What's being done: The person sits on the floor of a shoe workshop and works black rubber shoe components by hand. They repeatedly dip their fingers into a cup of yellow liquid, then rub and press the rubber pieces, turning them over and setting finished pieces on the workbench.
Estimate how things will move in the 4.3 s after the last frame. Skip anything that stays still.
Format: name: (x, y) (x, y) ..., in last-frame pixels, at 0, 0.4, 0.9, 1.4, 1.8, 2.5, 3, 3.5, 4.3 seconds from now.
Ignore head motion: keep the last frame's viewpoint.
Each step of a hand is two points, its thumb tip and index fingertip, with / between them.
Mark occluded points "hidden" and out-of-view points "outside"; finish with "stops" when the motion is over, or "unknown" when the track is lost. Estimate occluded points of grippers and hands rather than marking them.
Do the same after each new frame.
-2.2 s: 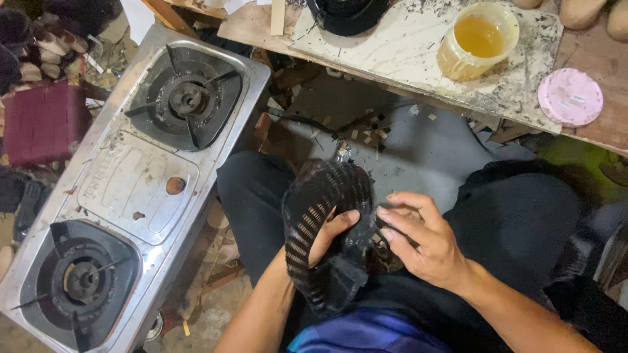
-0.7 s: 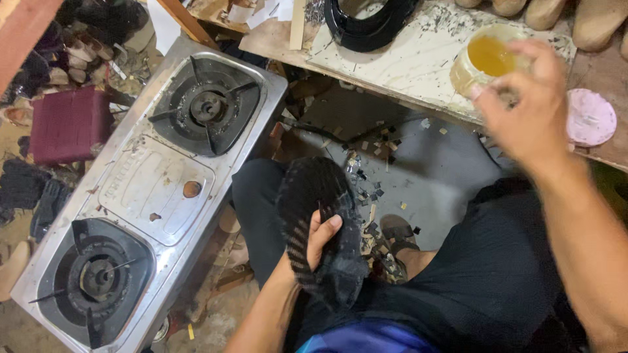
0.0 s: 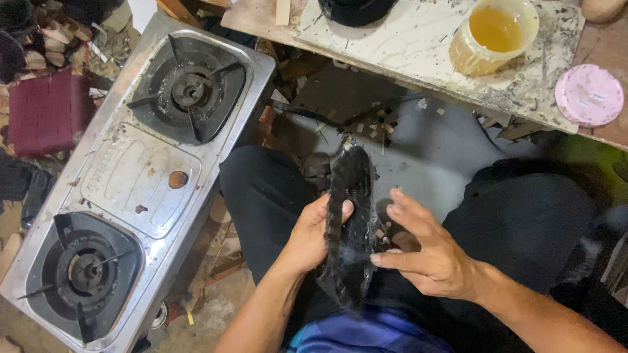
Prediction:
black mesh shoe upper: (349, 226) (338, 249) (310, 223) (319, 222) (336, 235) (354, 225) (315, 215) (281, 190) (284, 209)
left hand: (353, 203)/(361, 205) (354, 217)/(364, 192) (336, 205)/(346, 204) (335, 204)/(346, 189) (351, 201)/(358, 185) (353, 200)/(365, 196) (328, 195)/(336, 180) (322, 191)/(336, 188) (347, 210)/(359, 202)
right hand: (388, 255)/(372, 259) (397, 229)/(376, 229) (458, 124)/(464, 97) (481, 62)/(496, 66) (386, 246)/(373, 226) (399, 240)/(380, 245) (504, 183)/(508, 173) (453, 209)/(466, 186) (369, 270)/(406, 221)

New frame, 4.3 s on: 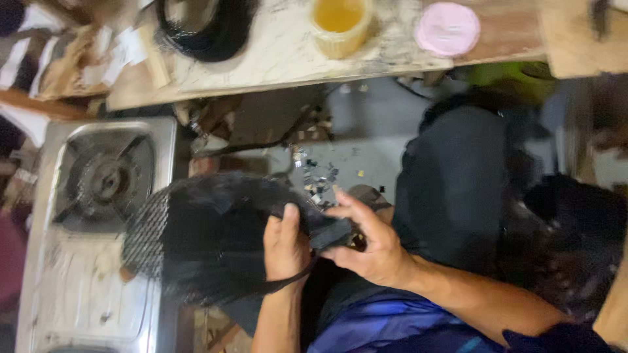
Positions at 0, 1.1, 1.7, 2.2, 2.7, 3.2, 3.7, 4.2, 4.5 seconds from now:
black mesh shoe upper: (231, 235) outside (516, 136) (512, 129) (508, 124) (537, 112) hidden hidden hidden
left hand: (290, 209)/(300, 196) (297, 239)/(298, 232) (331, 243)/(330, 237) (329, 214)/(325, 209) (336, 239)/(334, 231) (351, 229)/(353, 218) (358, 225)/(373, 239) (246, 134)/(276, 148) (218, 72)/(201, 53)
right hand: (332, 253)/(341, 193) outside (564, 123)/(583, 109) (491, 98)/(503, 97) (540, 118)/(565, 106) (615, 167)/(574, 123) (406, 189)/(363, 163) (394, 161)/(381, 136) (393, 163)/(382, 143)

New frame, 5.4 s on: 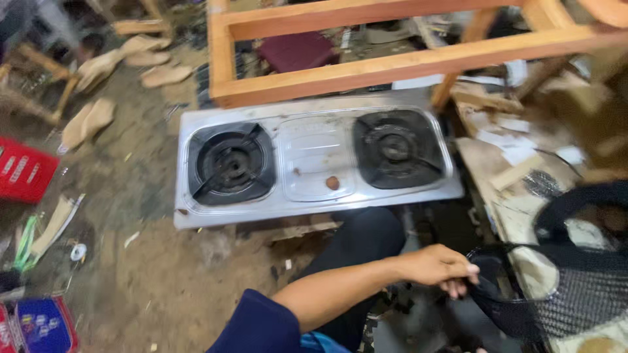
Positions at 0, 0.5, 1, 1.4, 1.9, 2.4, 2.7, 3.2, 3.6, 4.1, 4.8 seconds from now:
black mesh shoe upper: (549, 289) (521, 280) (323, 262) (352, 283) (368, 320) outside outside outside (374, 330) outside (410, 343)
left hand: (478, 266)/(477, 282) (463, 238)/(452, 260) (385, 270)/(374, 279) (393, 282)/(378, 274) (396, 308)/(399, 305) (465, 352)/outside outside (439, 331)/(445, 325) (431, 318)/(427, 327) (451, 345)/(456, 347) (436, 310)/(448, 301)

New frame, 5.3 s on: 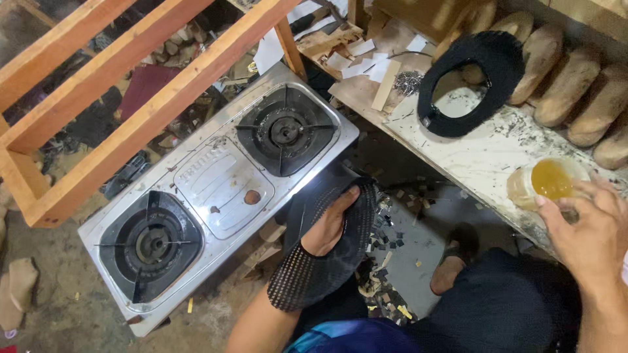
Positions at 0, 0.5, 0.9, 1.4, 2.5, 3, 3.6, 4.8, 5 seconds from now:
black mesh shoe upper: (329, 240) (363, 269) (374, 268) (368, 252) (373, 259) (378, 262) (371, 260) (388, 239) (375, 224)
left hand: (356, 189)/(369, 191) (400, 214)/(412, 215) (395, 216)/(403, 206) (392, 219)/(398, 222) (403, 221)/(413, 217) (404, 226)/(415, 227) (391, 231)/(393, 230) (401, 217)/(410, 223) (390, 208)/(387, 221)
right hand: (537, 202)/(552, 204) (430, 260)/(425, 235) (444, 260)/(425, 239) (450, 248)/(460, 218) (440, 267)/(428, 248) (433, 257)/(439, 229) (441, 263)/(428, 242) (422, 247)/(437, 209) (438, 225)/(448, 198)

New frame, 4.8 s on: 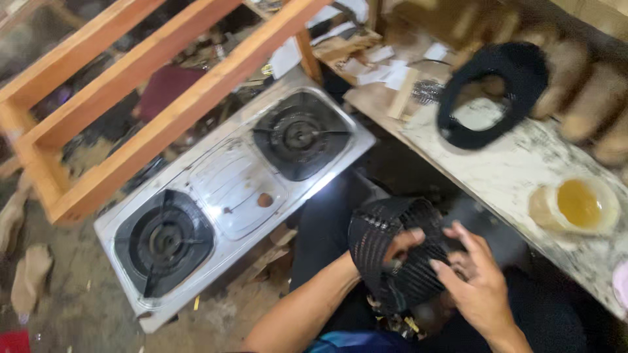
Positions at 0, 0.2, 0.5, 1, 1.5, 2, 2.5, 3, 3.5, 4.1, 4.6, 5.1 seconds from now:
black mesh shoe upper: (400, 253) (387, 236) (367, 227) (353, 266) (369, 263) (378, 274) (375, 262) (373, 266) (375, 268) (367, 288) (370, 291) (377, 305)
left hand: (416, 231)/(424, 237) (404, 221)/(400, 233) (378, 210)/(385, 215) (382, 240)/(391, 249) (397, 242)/(404, 250) (416, 258)/(430, 262) (408, 241)/(422, 245) (410, 258)/(419, 271) (412, 262)/(422, 271) (401, 265)/(405, 274) (407, 267)/(420, 267) (413, 283)/(406, 301)
right hand: (436, 264)/(454, 224) (453, 241)/(465, 213) (467, 228)/(474, 205) (553, 240)/(592, 221) (495, 277)/(503, 260) (451, 296)/(441, 279) (454, 293)/(443, 282) (450, 288)/(451, 265) (452, 284)/(437, 261) (523, 240)/(546, 221) (490, 285)/(497, 269) (460, 291)/(446, 266)

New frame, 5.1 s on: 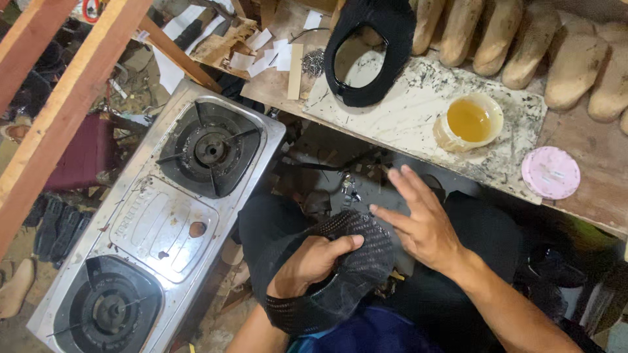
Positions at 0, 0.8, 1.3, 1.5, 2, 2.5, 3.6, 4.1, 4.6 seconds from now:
black mesh shoe upper: (332, 272) (319, 258) (316, 243) (323, 241) (342, 254) (338, 257) (340, 251) (347, 244) (330, 238)
left hand: (355, 237)/(358, 256) (344, 221)/(356, 216) (322, 205)/(329, 202) (326, 208)/(333, 202) (353, 219)/(358, 217) (354, 228)/(361, 218) (353, 222)/(348, 225) (356, 217)/(361, 214) (342, 212)/(336, 221)
right hand: (398, 226)/(374, 210) (395, 226)/(373, 207) (451, 150)/(467, 123) (455, 146)/(470, 123) (388, 211)/(377, 191) (393, 205)/(372, 190) (389, 212)/(370, 191) (385, 219)/(384, 185) (459, 141)/(474, 136)

